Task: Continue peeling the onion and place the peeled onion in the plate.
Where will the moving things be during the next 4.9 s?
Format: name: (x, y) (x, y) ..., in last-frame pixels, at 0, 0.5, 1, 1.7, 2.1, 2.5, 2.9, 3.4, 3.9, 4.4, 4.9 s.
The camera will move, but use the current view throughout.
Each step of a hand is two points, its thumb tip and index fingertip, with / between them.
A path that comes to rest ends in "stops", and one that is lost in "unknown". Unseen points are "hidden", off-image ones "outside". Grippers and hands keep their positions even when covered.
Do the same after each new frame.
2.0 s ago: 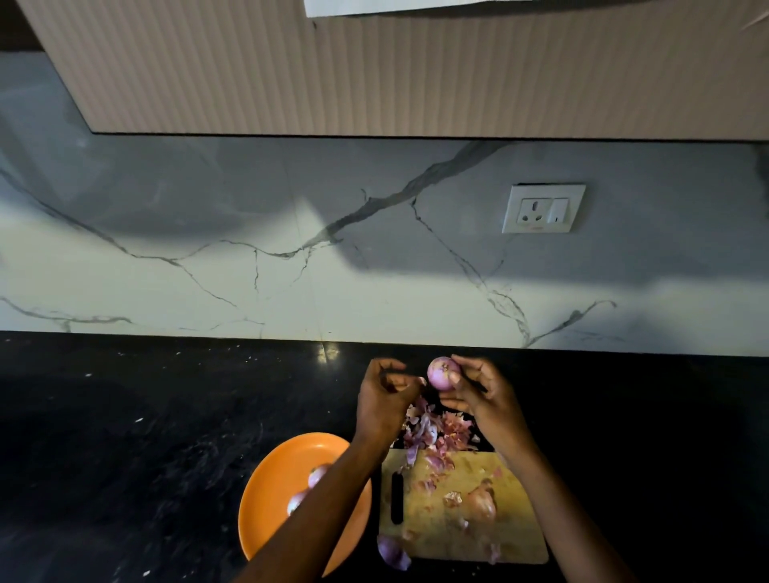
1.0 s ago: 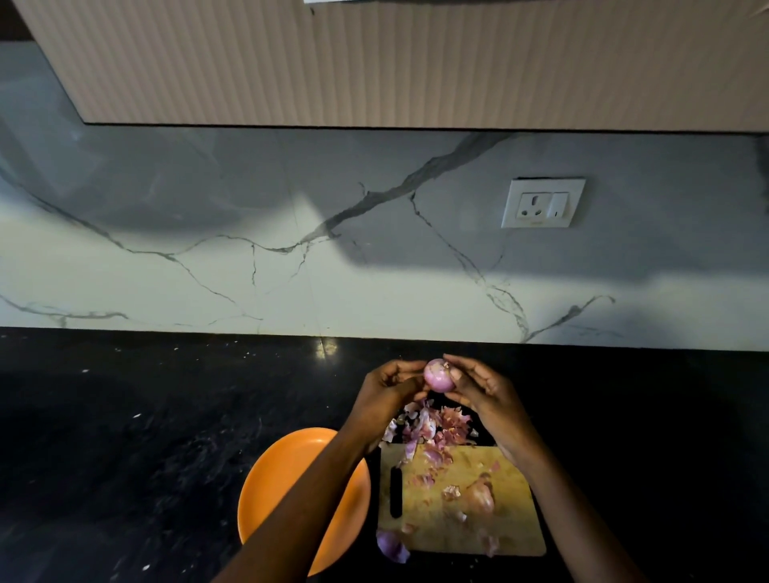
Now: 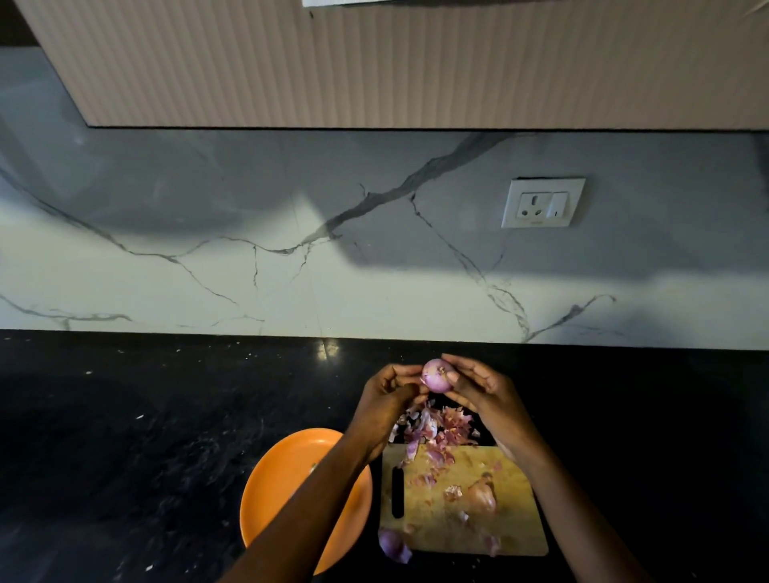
small red onion: (437, 375) (439, 369) (449, 362) (443, 373) (443, 372) (443, 370) (438, 371) (439, 370) (439, 367) (440, 368) (440, 375)
right hand: (448, 376)/(442, 357) (447, 372)/(444, 352) (463, 365)/(454, 348) (454, 370)/(443, 355) (453, 370)/(441, 357) (455, 367)/(441, 355) (450, 365)/(434, 357) (450, 364)/(434, 357) (451, 363)/(442, 352) (451, 365)/(445, 353) (454, 374)/(443, 362)

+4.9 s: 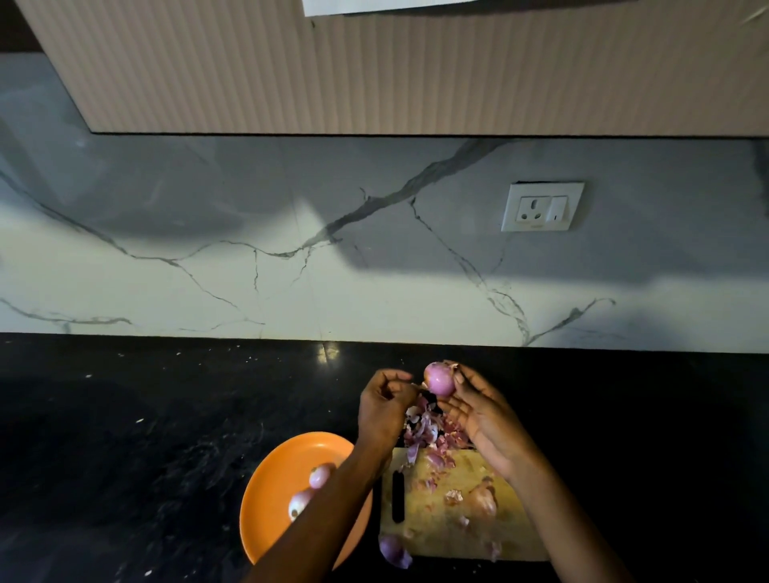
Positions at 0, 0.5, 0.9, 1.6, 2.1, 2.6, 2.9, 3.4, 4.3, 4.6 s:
left hand: (413, 391)/(411, 379) (428, 386)/(428, 371) (432, 381)/(426, 371) (432, 393)/(434, 374) (419, 393)/(426, 377) (420, 396)/(425, 377) (426, 394)/(425, 376) (421, 393)/(423, 379) (426, 398)/(424, 387) (424, 400)/(422, 387)
right hand: (455, 378)/(443, 366) (467, 372)/(454, 363) (460, 370)/(446, 361) (448, 383)/(434, 377) stops

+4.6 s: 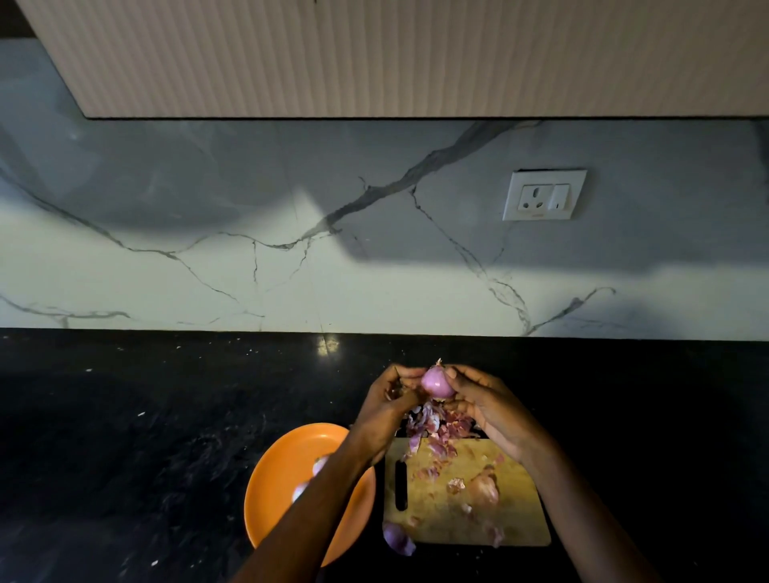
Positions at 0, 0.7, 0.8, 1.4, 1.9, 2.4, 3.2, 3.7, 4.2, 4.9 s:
small red onion: (437, 382) (439, 376) (440, 376) (437, 369) (435, 366) (434, 364) (441, 362) (444, 364) (450, 362) (442, 382)
left hand: (427, 389)/(425, 377) (428, 386)/(427, 368) (426, 381)/(429, 367) (423, 377)/(427, 360) (421, 371)/(425, 354) (418, 369)/(424, 352) (422, 366)/(429, 350) (432, 369)/(433, 361) (410, 375)/(412, 382) (431, 377)/(431, 372)
right hand: (447, 375)/(432, 369) (450, 370)/(433, 364) (452, 369)/(435, 363) (449, 365)/(433, 357) (448, 358)/(431, 353) (446, 358)/(430, 353) (453, 358)/(437, 352) (456, 358)/(435, 356) (464, 364)/(451, 349) (448, 395)/(442, 362)

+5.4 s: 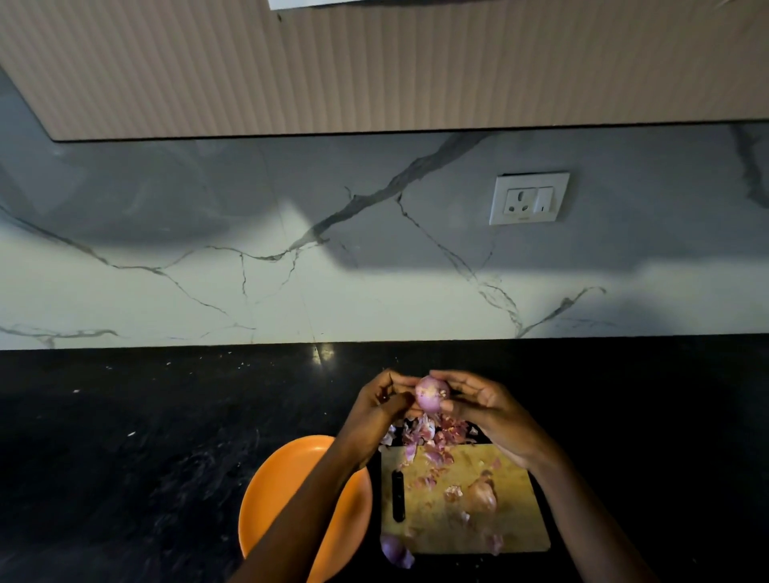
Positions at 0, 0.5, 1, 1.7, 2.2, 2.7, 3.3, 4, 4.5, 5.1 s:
small red onion: (431, 393) (436, 387) (427, 377) (413, 381) (409, 379) (409, 382) (398, 384) (416, 379) (424, 382) (420, 386)
left hand: (409, 396)/(418, 387) (390, 377)/(406, 405) (417, 380)/(441, 388) (399, 368)/(426, 379) (397, 367)/(421, 376) (397, 371)/(418, 381) (385, 368)/(422, 390) (398, 368)/(410, 369) (414, 390)/(410, 374) (408, 390)/(411, 377)
right hand: (440, 407)/(432, 373) (440, 406)/(438, 368) (424, 398)/(434, 365) (426, 376)/(423, 372) (427, 385)/(427, 355) (426, 386)/(435, 355) (428, 385)/(424, 372) (421, 397)/(418, 355) (432, 401)/(426, 365) (433, 404)/(423, 373)

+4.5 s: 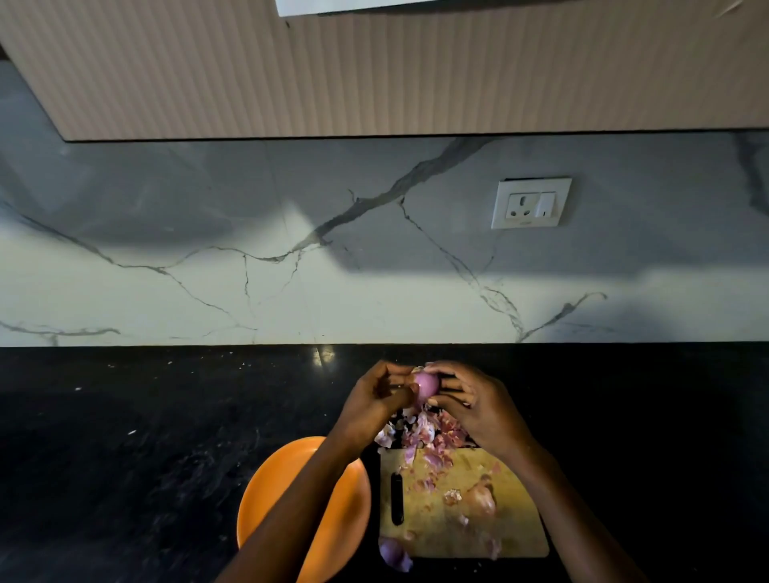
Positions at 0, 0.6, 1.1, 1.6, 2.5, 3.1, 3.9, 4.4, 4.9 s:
left hand: (414, 392)/(411, 376) (408, 392)/(412, 379) (416, 384)/(413, 379) (398, 398)/(408, 384) (406, 396)/(408, 386) (402, 395)/(409, 386) (410, 399)/(415, 385) (409, 389)/(414, 384) (421, 396)/(416, 362)
right hand: (432, 404)/(426, 367) (433, 407)/(424, 375) (433, 406)/(425, 381) (429, 408)/(421, 384) (426, 414)/(421, 390) (429, 413)/(424, 387) (424, 420)/(426, 384) (429, 406)/(429, 371) (433, 383)/(430, 363)

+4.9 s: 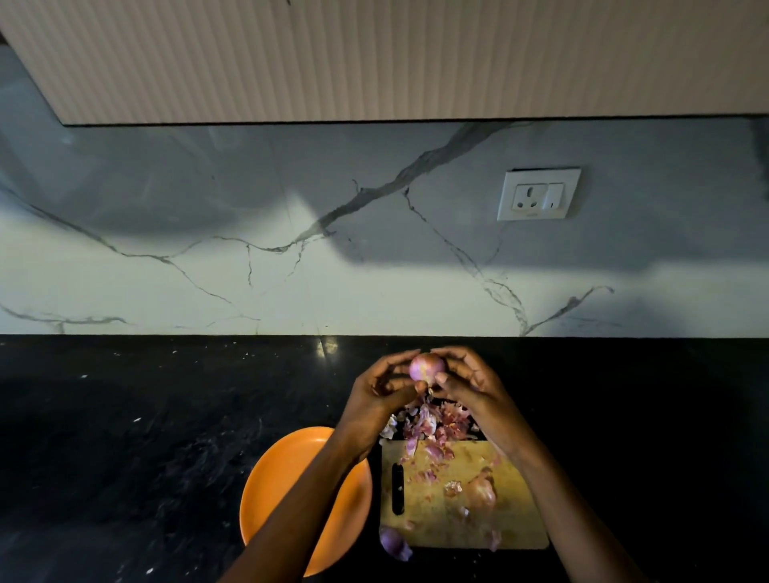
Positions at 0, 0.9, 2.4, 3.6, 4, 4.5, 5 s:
small red onion: (427, 369) (425, 372) (417, 376) (411, 378) (409, 375) (405, 378) (412, 373)
left hand: (422, 389)/(418, 355) (417, 390)/(412, 365) (417, 383)/(411, 358) (401, 370)/(408, 363) (403, 378)/(407, 358) stops
right hand: (435, 376)/(433, 355) (430, 375)/(423, 352) (428, 367)/(419, 353) (417, 387)/(413, 364) (419, 386)/(418, 362) (414, 392)/(413, 365) (420, 376)/(419, 364)

